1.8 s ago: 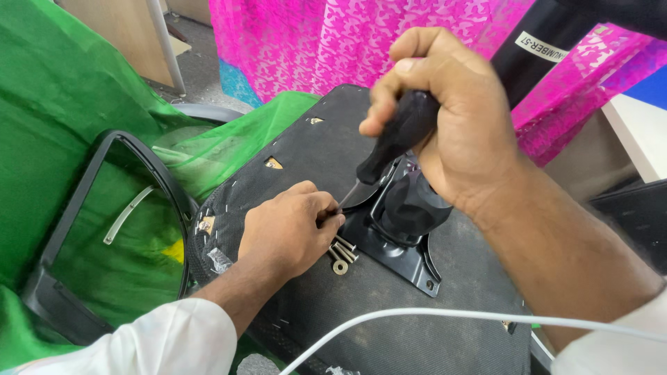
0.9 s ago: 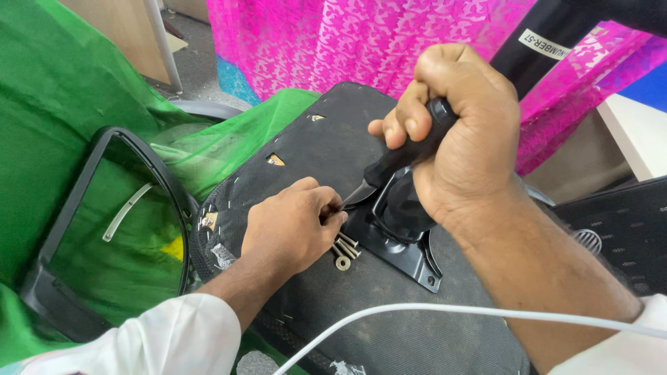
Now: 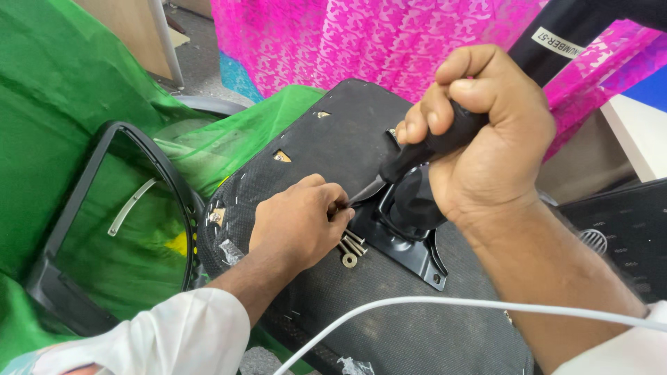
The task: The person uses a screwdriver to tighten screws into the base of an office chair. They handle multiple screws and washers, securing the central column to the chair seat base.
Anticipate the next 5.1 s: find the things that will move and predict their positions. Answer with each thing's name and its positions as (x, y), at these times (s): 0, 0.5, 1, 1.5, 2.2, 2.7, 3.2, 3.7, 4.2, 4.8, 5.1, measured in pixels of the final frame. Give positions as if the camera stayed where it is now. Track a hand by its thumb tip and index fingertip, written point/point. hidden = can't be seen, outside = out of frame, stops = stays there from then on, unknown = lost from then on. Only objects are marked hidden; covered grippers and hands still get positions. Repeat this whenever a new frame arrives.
black-handled screwdriver: (410, 157) (399, 131) (420, 153) (397, 137) (411, 150) (397, 138) (393, 149) (395, 138) (408, 142) (394, 130) (417, 141)
right hand: (466, 78)/(443, 70) (424, 43)/(421, 55) (482, 70)/(458, 88) (434, 44)/(431, 59) (473, 40)/(449, 80) (423, 29)/(435, 49) (456, 31)/(410, 83) (447, 38)/(433, 62) (470, 27)/(438, 66) (399, 76)/(412, 64) (427, 56)/(410, 86)

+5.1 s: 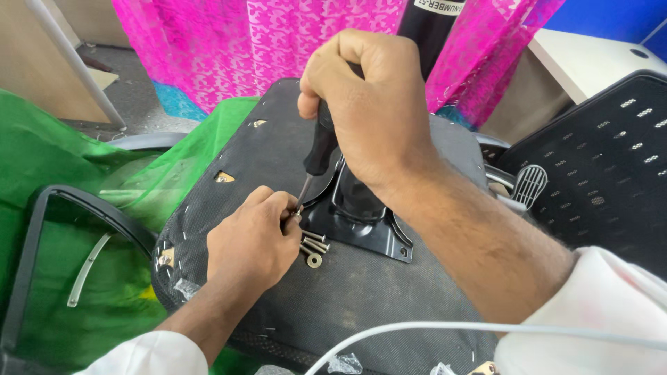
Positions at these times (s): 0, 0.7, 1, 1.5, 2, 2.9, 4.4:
black-handled screwdriver: (324, 140) (318, 134) (318, 138) (321, 138) (324, 148) (324, 149) (320, 122)
left hand: (293, 219)/(292, 211) (302, 221)/(288, 219) (298, 212)/(297, 209) (294, 217)/(299, 205) (297, 213)/(295, 211) (304, 220)/(302, 216) (306, 216)/(298, 209)
right hand: (303, 56)/(301, 88) (320, 92)/(302, 58) (291, 80)/(280, 67) (335, 108)/(308, 84) (313, 75)/(299, 75) (330, 55)/(327, 51) (347, 38)/(323, 52)

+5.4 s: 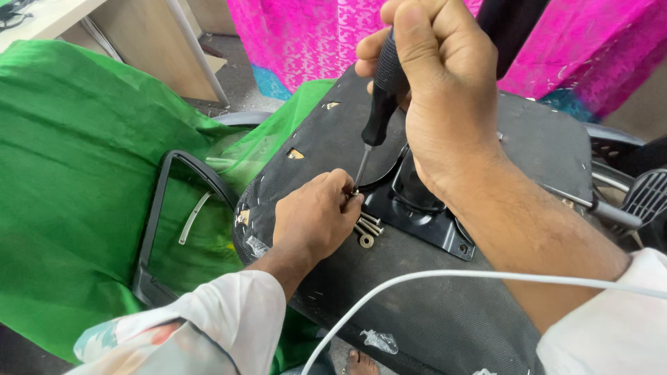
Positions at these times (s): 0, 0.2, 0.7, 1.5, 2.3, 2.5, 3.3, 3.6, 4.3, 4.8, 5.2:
black-handled screwdriver: (380, 112) (382, 122) (382, 122) (375, 113) (371, 127) (370, 125) (369, 115) (365, 114) (373, 120) (365, 116) (366, 119)
right hand: outside/(385, 27) (414, 1)/(383, 52) (389, 30)/(370, 45) (383, 16)/(373, 36) (391, 32)/(377, 58) unknown

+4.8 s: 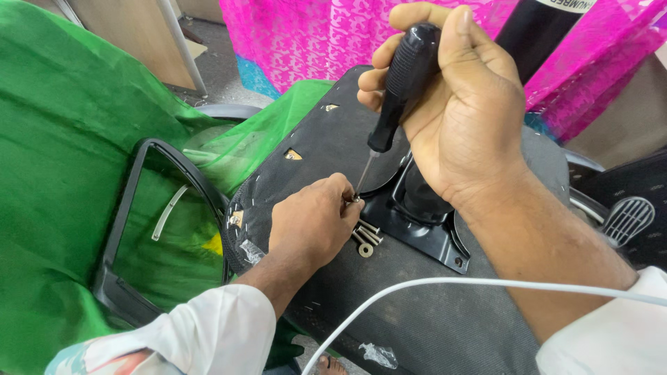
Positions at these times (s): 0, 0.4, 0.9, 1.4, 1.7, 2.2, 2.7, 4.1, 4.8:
black-handled screwdriver: (390, 117) (392, 120) (402, 124) (396, 118) (393, 120) (396, 121) (395, 113) (413, 127) (415, 119)
left hand: (359, 204)/(346, 202) (363, 206)/(346, 204) (355, 209)/(356, 199) (353, 206)/(360, 192) (355, 203)/(359, 192) (359, 208)/(355, 198) (358, 209)/(355, 201) stops
right hand: outside/(403, 22) (460, 11)/(421, 39) outside/(439, 38) outside/(418, 32) (431, 3)/(420, 34) outside/(418, 35) outside/(410, 30) (475, 5)/(414, 61) (462, 1)/(418, 61)

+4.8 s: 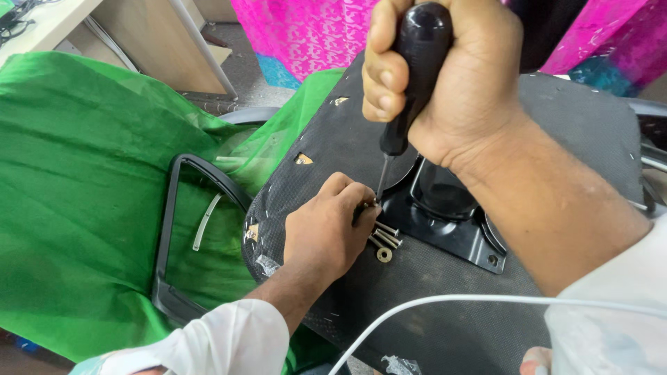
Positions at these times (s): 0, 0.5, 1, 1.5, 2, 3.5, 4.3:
black-handled screwdriver: (400, 117) (470, 119) (573, 132) (617, 170) (477, 199) (462, 233) (524, 259)
silver screw: (372, 204) (364, 206) (360, 203) (358, 191) (408, 198) (366, 227) (345, 239)
small metal washer: hidden (364, 208) (360, 206) (380, 203) (412, 199) (408, 238) (466, 260)
left hand: (374, 211)/(370, 204) (373, 209)/(363, 205) (369, 206)/(355, 203) (357, 187)/(360, 180) (404, 179)/(417, 201) (362, 232)/(364, 223) (344, 245)/(340, 240)
right hand: outside/(391, 51) outside/(530, 61) outside outside/(616, 127) (424, 203)/(432, 202) (418, 246)/(419, 247) (472, 267)/(481, 262)

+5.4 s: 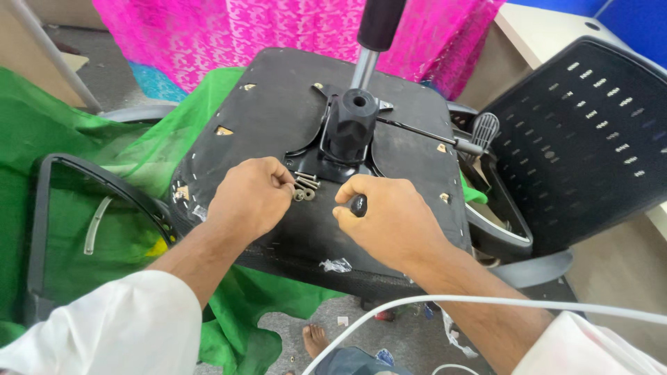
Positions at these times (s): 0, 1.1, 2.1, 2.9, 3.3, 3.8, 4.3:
black-handled screwdriver: (357, 205) (318, 191) (331, 166) (327, 169) (334, 187) (336, 205) (338, 211)
silver screw: (293, 187) (293, 190) (299, 169) (300, 174) (312, 187) (311, 205) (318, 212)
small metal washer: hidden (295, 190) (301, 169) (302, 174) (308, 191) (306, 204) (311, 210)
left hand: (288, 187)/(287, 186) (283, 183)/(282, 188) (298, 174)/(300, 177) (294, 173)/(301, 186) (301, 180)/(300, 180) (304, 218)/(306, 203) (289, 203)/(290, 180)
right hand: (337, 214)/(342, 202) (299, 199)/(301, 193) (302, 175)/(308, 164) (306, 168)/(310, 166) (318, 190)/(321, 188) (322, 208)/(324, 207) (328, 217)/(329, 219)

